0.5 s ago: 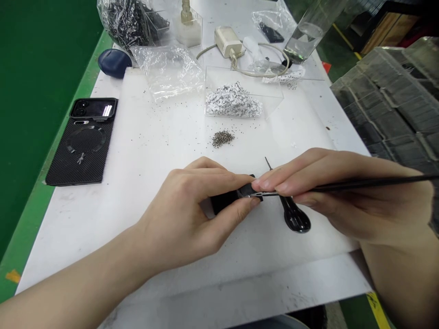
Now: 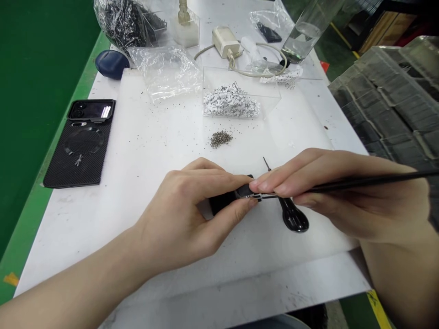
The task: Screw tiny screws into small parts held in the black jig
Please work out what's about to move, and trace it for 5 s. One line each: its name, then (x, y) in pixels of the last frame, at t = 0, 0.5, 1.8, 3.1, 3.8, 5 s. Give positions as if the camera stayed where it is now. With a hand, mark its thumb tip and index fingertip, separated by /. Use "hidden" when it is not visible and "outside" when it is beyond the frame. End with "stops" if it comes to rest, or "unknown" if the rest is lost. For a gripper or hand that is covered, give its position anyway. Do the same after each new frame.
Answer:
black tweezers: (348, 184) (351, 188) (351, 174) (340, 175) (387, 128) (272, 148)
left hand: (252, 203)/(267, 197) (252, 203)/(271, 197) (252, 204)/(264, 192) (252, 203)/(265, 191) (253, 202)/(260, 188) (250, 202)/(254, 205)
right hand: (285, 203)/(274, 198) (283, 202)/(268, 200) (287, 194)/(279, 193) (284, 197)/(281, 189) (301, 131)/(304, 127) (229, 152)/(223, 147)

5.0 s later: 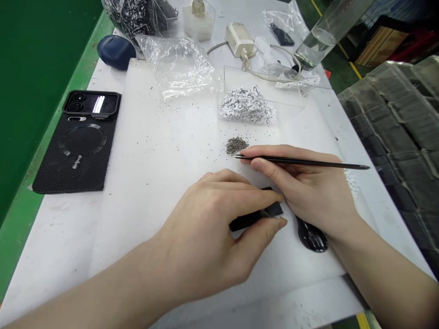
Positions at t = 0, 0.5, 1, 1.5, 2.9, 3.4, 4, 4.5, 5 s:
black tweezers: (303, 162) (302, 162) (301, 162) (372, 154) (398, 215) (396, 215) (397, 215) (413, 219) (308, 192)
small black holder block: (272, 210) (273, 210) (274, 211) (271, 209) (268, 205) (268, 205) (267, 205) (266, 204) (263, 204)
left hand: (279, 220)/(282, 223) (280, 219)/(278, 229) (283, 220)/(274, 233) (282, 221)/(286, 201) (283, 222)/(297, 215) (281, 222)/(292, 214) (283, 224)/(290, 209) (284, 224)/(289, 209) (284, 221)/(287, 203)
right hand: (251, 161)/(244, 155) (251, 161)/(244, 155) (250, 162)/(243, 156) (321, 149)/(309, 149) (322, 225)/(335, 230) (326, 224)/(336, 231) (324, 225)/(336, 231) (326, 227)/(325, 234) (317, 177)/(289, 179)

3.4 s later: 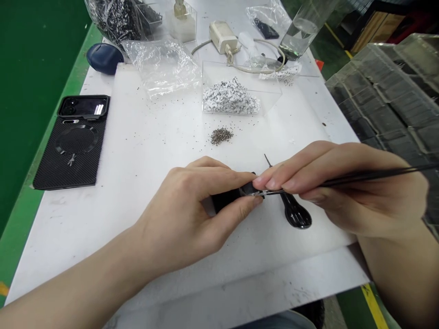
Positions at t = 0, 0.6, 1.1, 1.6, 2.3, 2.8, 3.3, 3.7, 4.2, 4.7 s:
black tweezers: (344, 179) (344, 178) (358, 180) (292, 179) stops
black bulb-handled screwdriver: (290, 202) (290, 202) (290, 202) (290, 202) (332, 160) (331, 157) (330, 155) (329, 153) (287, 187) (287, 191)
left hand: (256, 201)/(268, 193) (258, 202)/(266, 190) (259, 202)/(266, 189) (260, 200)/(264, 184) (262, 205)/(271, 191) (258, 206)/(257, 219) (260, 206)/(271, 210) (261, 205)/(269, 179) (251, 200)/(267, 209) (240, 86)/(224, 58)
right hand: (291, 197)/(289, 196) (290, 197)/(287, 195) (291, 198)/(281, 200) (297, 161)/(272, 165) (319, 171)/(310, 172) unknown

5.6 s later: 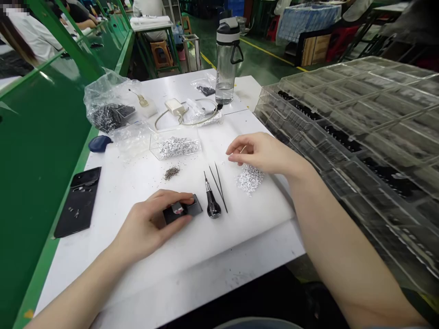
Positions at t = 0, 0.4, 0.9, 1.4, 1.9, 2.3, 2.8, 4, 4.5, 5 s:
black tweezers: (219, 188) (219, 188) (219, 188) (219, 188) (219, 188) (219, 188) (219, 188) (219, 188) (230, 150) (198, 166)
tiny white plastic part: hidden hidden (176, 203) (180, 208) (182, 210) (182, 211) (179, 204) hidden hidden hidden
left hand: (191, 217)/(194, 199) (184, 213)/(188, 197) (185, 214)/(191, 198) (184, 215)/(191, 202) (185, 217)/(192, 203) (185, 217)/(192, 204) (184, 215)/(190, 203) (184, 218)/(196, 208) (181, 220)/(195, 210) (179, 222)/(193, 211)
right hand: (231, 160)/(229, 159) (202, 186)/(196, 170) (182, 210)/(176, 199) (183, 213)/(179, 207) (185, 213)/(181, 210) (186, 213)/(181, 210) (186, 204)/(177, 204) (210, 179)/(214, 172) (202, 139)/(190, 143) (173, 170)/(170, 170)

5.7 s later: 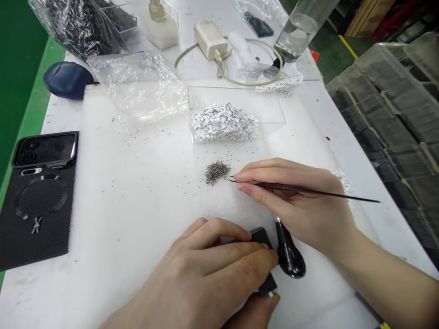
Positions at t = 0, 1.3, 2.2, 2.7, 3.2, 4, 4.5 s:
black tweezers: (304, 190) (301, 184) (298, 185) (302, 189) (351, 236) hidden hidden
small black holder block: (266, 283) (269, 283) (270, 284) (269, 283) (262, 271) stops
left hand: (266, 286)/(286, 270) (269, 288)/(280, 285) (272, 285)/(273, 292) (272, 299)/(280, 290) (269, 291)/(286, 261) (272, 293)/(288, 286) (275, 295)/(291, 289)

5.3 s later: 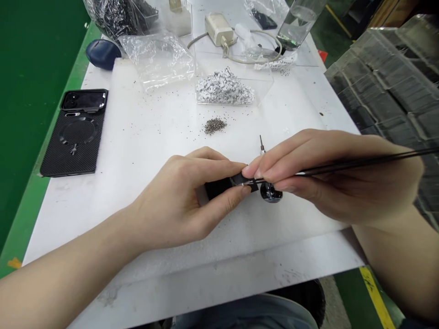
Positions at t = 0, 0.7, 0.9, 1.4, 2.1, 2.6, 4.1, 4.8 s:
black tweezers: (344, 165) (336, 162) (339, 156) (343, 153) (345, 152) (344, 152) (341, 147) (362, 142)
right hand: (267, 186)/(265, 189) (267, 188)/(269, 181) (268, 192)/(270, 184) (268, 190)/(267, 182) (266, 188)/(268, 178) (267, 192)/(267, 177) (271, 185)/(268, 173) (275, 184)/(266, 180)

